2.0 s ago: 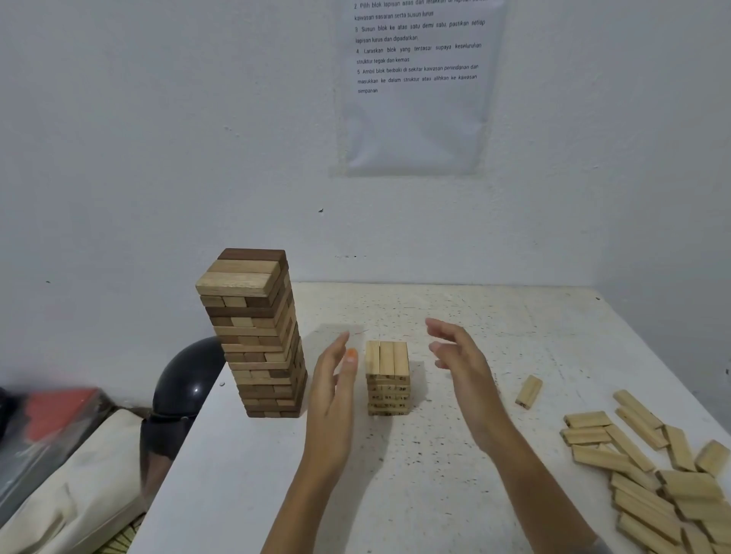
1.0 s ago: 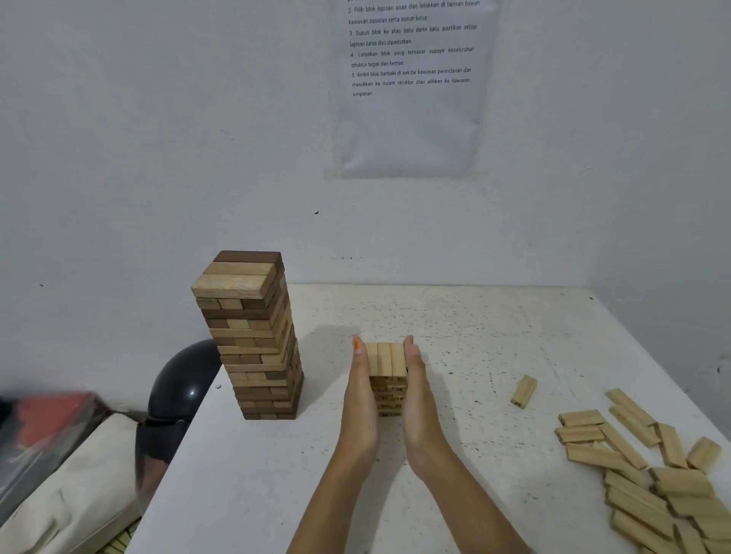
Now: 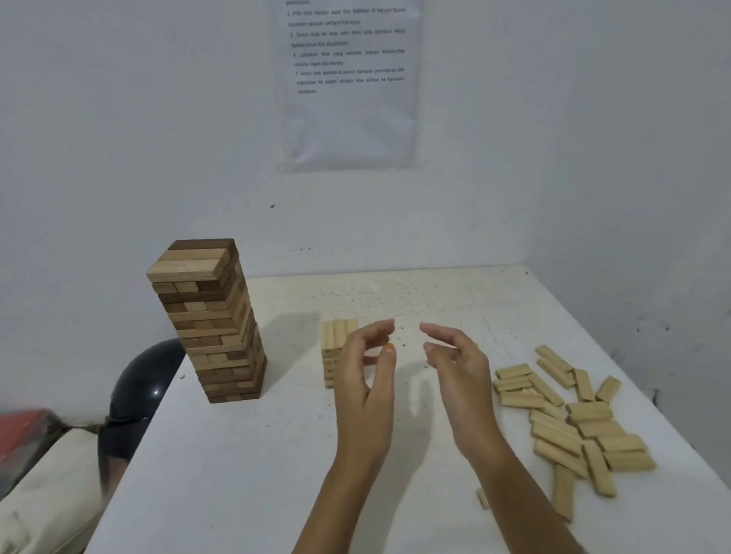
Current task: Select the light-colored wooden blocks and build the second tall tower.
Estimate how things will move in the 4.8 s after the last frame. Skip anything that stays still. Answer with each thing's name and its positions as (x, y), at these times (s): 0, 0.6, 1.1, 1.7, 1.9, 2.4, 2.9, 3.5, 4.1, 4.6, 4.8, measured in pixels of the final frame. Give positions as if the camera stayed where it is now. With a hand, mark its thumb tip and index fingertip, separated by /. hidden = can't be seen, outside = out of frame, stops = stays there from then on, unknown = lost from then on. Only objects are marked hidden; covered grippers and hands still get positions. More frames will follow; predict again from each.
light wooden block: (555, 424) (555, 424) hidden hidden hidden (518, 398) (449, 405) (370, 442) (361, 449) stops
light wooden block: (601, 430) (601, 430) (601, 430) (601, 430) (596, 427) (601, 400) (475, 417) (386, 441) (376, 448) stops
light wooden block: (591, 414) hidden hidden hidden hidden hidden (507, 408) (411, 424) (396, 427) (391, 439) (389, 438)
left hand: (390, 348)/(398, 322) (539, 410)/(556, 406) (557, 426)/(570, 424) (569, 424)/(576, 416) (552, 407)/(567, 399) (520, 385)/(532, 376) (448, 392)/(453, 375) (364, 426)/(373, 415) (338, 437)/(346, 420) (354, 440)/(368, 421) (352, 443)/(362, 417)
right hand: (429, 348)/(419, 325) (597, 418)/(574, 400) (587, 410)/(572, 402) (641, 432)/(606, 417) (590, 425)/(575, 404) (573, 384)/(567, 376) (469, 394)/(467, 388) (382, 417)/(378, 412) (398, 421)/(389, 399) (382, 455)/(385, 403) (375, 472)/(382, 401)

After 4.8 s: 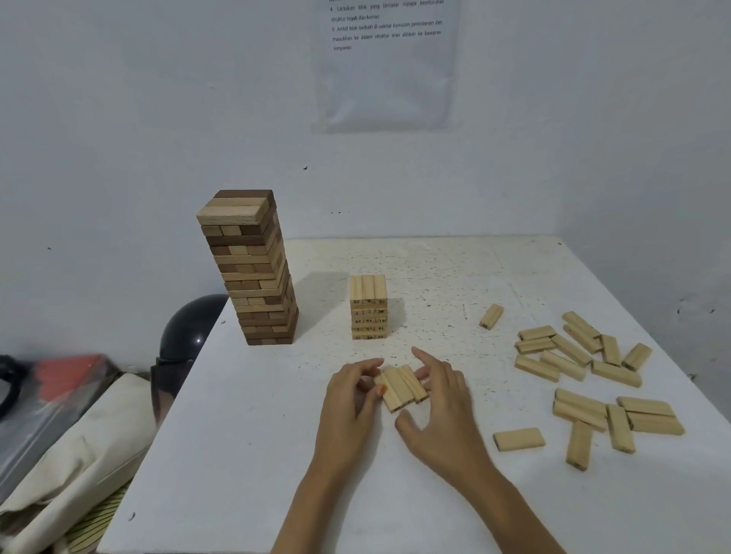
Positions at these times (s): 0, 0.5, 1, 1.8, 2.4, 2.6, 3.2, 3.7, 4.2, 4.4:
light wooden block: (388, 393) (402, 399) (402, 396) (403, 396) (403, 396) (404, 396) (403, 394) (382, 306) (366, 287) (367, 289)
light wooden block: (400, 386) (402, 387) (402, 384) (403, 383) (401, 383) (402, 382) (402, 380) (381, 296) (367, 276) (367, 279)
light wooden block: (412, 383) (402, 374) (401, 371) (402, 370) (400, 371) (401, 371) (400, 367) (380, 285) (365, 268) (366, 270)
left hand: (378, 386)/(388, 362) (394, 392)/(390, 357) (384, 409)/(372, 371) (385, 409)/(374, 376) (392, 405)/(394, 384) (391, 402)/(391, 386) (396, 400)/(374, 372) (367, 312)/(341, 302) (354, 292)/(335, 282) (354, 294)/(339, 284)
right hand: (398, 412)/(408, 349) (400, 400)/(401, 354) (422, 391)/(433, 378) (422, 393)/(431, 386) (414, 398)/(410, 380) (415, 402)/(410, 383) (417, 403)/(413, 371) (395, 319)/(413, 283) (375, 292)/(392, 261) (377, 297)/(392, 264)

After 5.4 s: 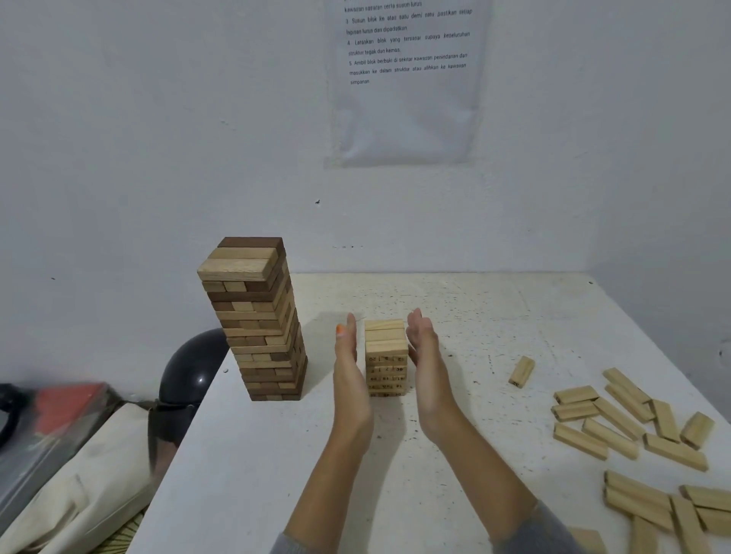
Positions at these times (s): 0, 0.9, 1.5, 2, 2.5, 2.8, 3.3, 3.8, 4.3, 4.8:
light wooden block: (585, 540) (585, 540) (585, 540) (585, 540) (585, 540) (578, 533) (596, 469) (678, 482) (693, 500) (609, 471)
light wooden block: (638, 490) (638, 490) (638, 490) (638, 490) (638, 490) (637, 494) (709, 468) hidden hidden hidden
light wooden block: (708, 497) (708, 497) (708, 497) (708, 497) (708, 497) (708, 497) (708, 497) (708, 497) (728, 506) (645, 466)
left hand: (347, 325)/(357, 307) (355, 322)/(364, 307) (351, 325)/(349, 296) (495, 417)/(500, 377) (604, 531)/(596, 506) (598, 532)/(593, 510) (605, 478)/(629, 474) (692, 477)/(696, 462) (687, 492)/(713, 470) (603, 462)/(623, 436)
right hand: (420, 320)/(406, 307) (408, 325)/(393, 314) (434, 323)/(433, 303) (528, 400)/(515, 374) (650, 492)/(631, 471) (643, 493)/(625, 461) (698, 467)/(692, 461) outside/(726, 479) (711, 503)/(718, 495) (638, 467)/(631, 443)

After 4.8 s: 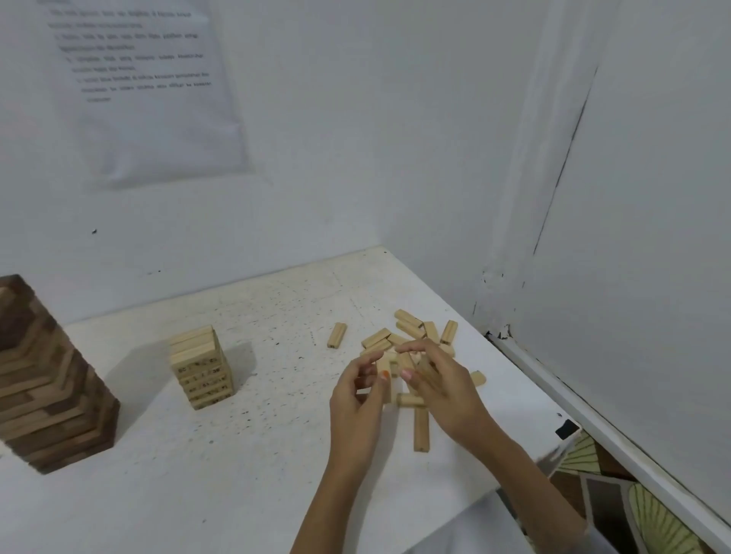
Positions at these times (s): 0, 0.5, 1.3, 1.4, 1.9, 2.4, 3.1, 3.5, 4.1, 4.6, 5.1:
light wooden block: (384, 379) (297, 406) (254, 446) (252, 448) (255, 445) (252, 447) (252, 447) (253, 447) (246, 442) (189, 368) (177, 344)
light wooden block: hidden (340, 390) (308, 414) (304, 417) (285, 431) (281, 432) (282, 433) (283, 434) (277, 432) (224, 356) (207, 334)
light wooden block: (405, 366) (318, 401) (269, 440) (269, 440) (267, 439) (264, 441) (265, 441) (267, 441) (261, 437) (204, 362) (191, 338)
left hand: (381, 375)/(387, 351) (292, 406)/(293, 378) (236, 440)/(242, 415) (233, 443)/(240, 415) (241, 450)/(243, 419) (268, 467)/(231, 415) (265, 465)/(235, 420) (264, 467)/(236, 422) (258, 462)/(225, 418) (196, 387)/(160, 345) (183, 355)/(157, 322)
right hand: (402, 368)/(395, 354) (314, 392)/(310, 382) (281, 402)/(268, 390) (294, 397)/(273, 381) (278, 417)/(275, 411) (273, 461)/(257, 392) (272, 465)/(257, 401) (272, 466)/(259, 399) (267, 462)/(253, 406) (210, 384)/(197, 330) (194, 354)/(180, 312)

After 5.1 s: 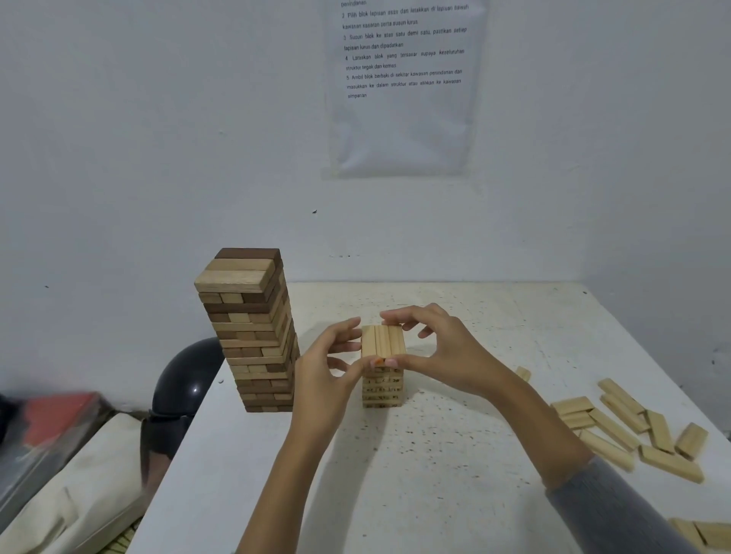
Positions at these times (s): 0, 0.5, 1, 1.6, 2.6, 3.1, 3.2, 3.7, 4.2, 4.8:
light wooden block: (580, 453) (580, 453) (580, 453) (580, 453) (580, 453) (580, 453) (580, 453) (600, 455) (623, 458) (637, 459)
light wooden block: (714, 535) (714, 535) (714, 535) (714, 535) (714, 535) (714, 535) (714, 535) (724, 534) outside (729, 497)
left hand: (375, 358)/(361, 318) (356, 330)/(349, 307) (351, 321)/(372, 312) (355, 320)/(374, 310) (469, 392)/(481, 359) (587, 459)/(618, 456) (595, 474)/(631, 471) (592, 478)/(619, 456) (621, 450)/(654, 465) (647, 454)/(661, 437)
right hand: (385, 361)/(379, 313) (402, 333)/(395, 305) (402, 325)/(371, 331) (403, 327)/(379, 326) (540, 376)/(523, 345) (692, 475)/(664, 453) outside/(702, 476) (717, 543)/(701, 507) outside/(714, 449) (683, 482)/(689, 475)

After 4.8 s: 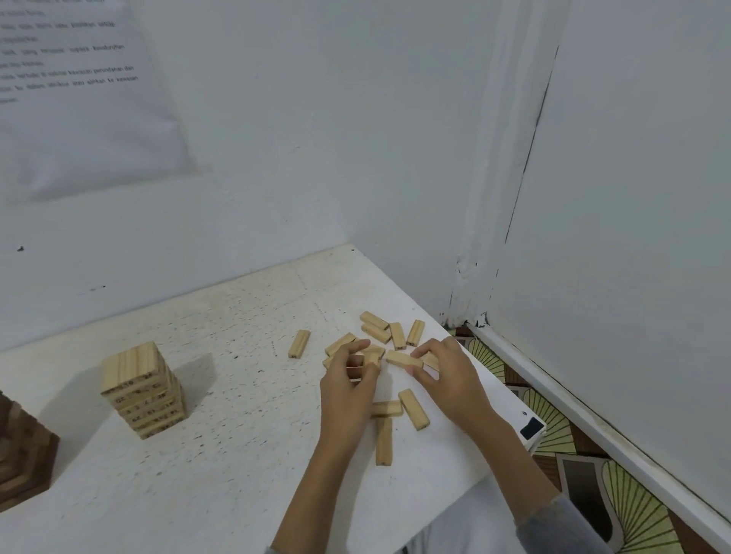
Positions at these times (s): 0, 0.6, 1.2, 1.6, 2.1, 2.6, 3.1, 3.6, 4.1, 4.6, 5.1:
light wooden block: (370, 363) (308, 392) (220, 466) (210, 475) (212, 476) (226, 477) (236, 469) (239, 465) (228, 473) (229, 472) (210, 457)
light wooden block: (431, 360) (360, 379) (250, 430) (241, 443) (231, 459) (206, 458) (215, 448) (219, 446) (204, 454) (204, 452) (181, 439)
light wooden block: (404, 360) (326, 395) (227, 463) (218, 472) (213, 474) (208, 472) (220, 461) (223, 459) (207, 468) (208, 466) (184, 452)
left hand: (372, 357)/(375, 340) (300, 381)/(305, 363) (204, 463)/(205, 442) (180, 466)/(184, 450) (181, 483)/(181, 441) (178, 492)/(168, 459) (203, 508)/(190, 474) (211, 513)/(194, 484) (201, 502)/(187, 461) (207, 493)/(202, 474) (175, 484)/(131, 479)
right hand: (409, 364)/(412, 357) (333, 378)/(332, 365) (230, 436)/(216, 435) (236, 421)/(211, 423) (241, 435)/(224, 421) (222, 488)/(181, 438) (238, 463)/(260, 431) (239, 468)/(263, 438) (235, 472)/(218, 442) (235, 477)/(221, 461) (214, 471)/(219, 403)

